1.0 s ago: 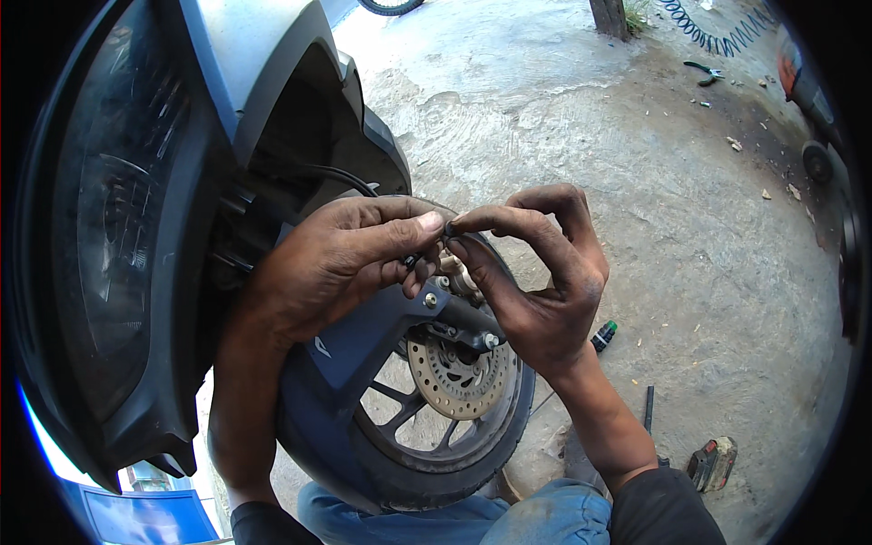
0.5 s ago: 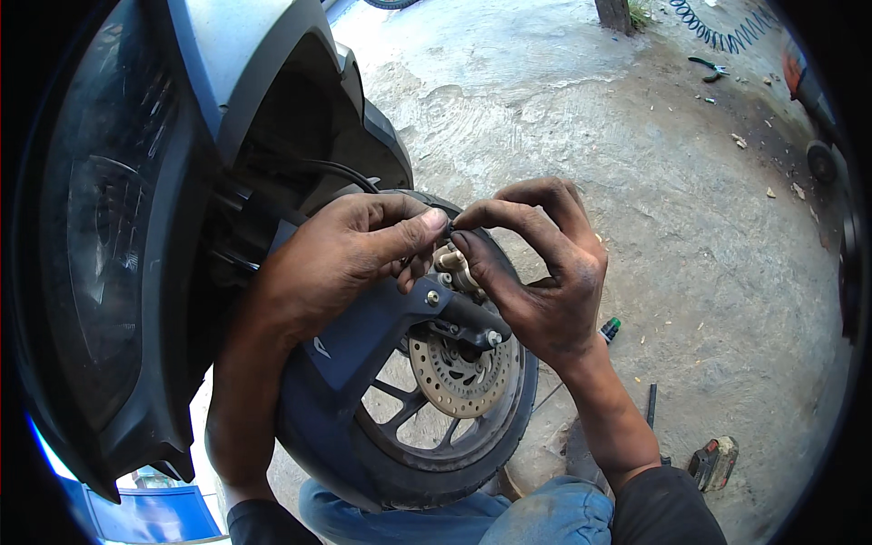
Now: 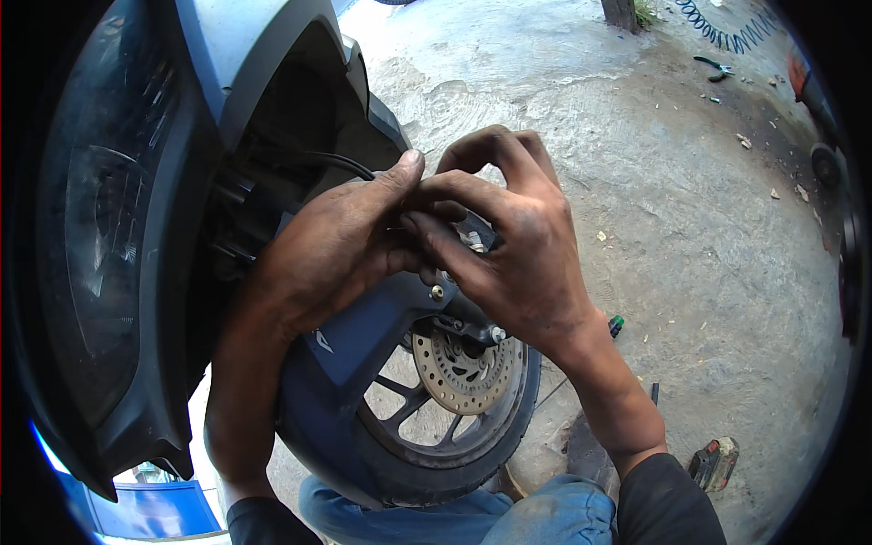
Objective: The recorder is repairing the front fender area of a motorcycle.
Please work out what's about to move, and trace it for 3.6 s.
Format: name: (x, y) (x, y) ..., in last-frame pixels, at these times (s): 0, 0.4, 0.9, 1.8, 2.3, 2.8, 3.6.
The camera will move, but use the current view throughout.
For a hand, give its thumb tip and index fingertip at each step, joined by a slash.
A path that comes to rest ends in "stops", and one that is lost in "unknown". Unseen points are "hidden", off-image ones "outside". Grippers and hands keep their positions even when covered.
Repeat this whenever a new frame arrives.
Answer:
small black plastic clip: hidden hidden hidden (506, 200) (456, 201) (445, 223) hidden
left hand: (404, 144)/(454, 204) (399, 147)/(451, 191) (400, 152)/(450, 199) (431, 164)/(458, 215) (451, 189)/(460, 231) (445, 219)/(429, 242) (345, 119)/(340, 173)
right hand: (430, 215)/(434, 192) (459, 244)/(437, 221) (457, 254)/(442, 228) (515, 205)/(508, 177) (466, 215)/(464, 195) (464, 234)/(456, 216) (422, 156)/(421, 161)

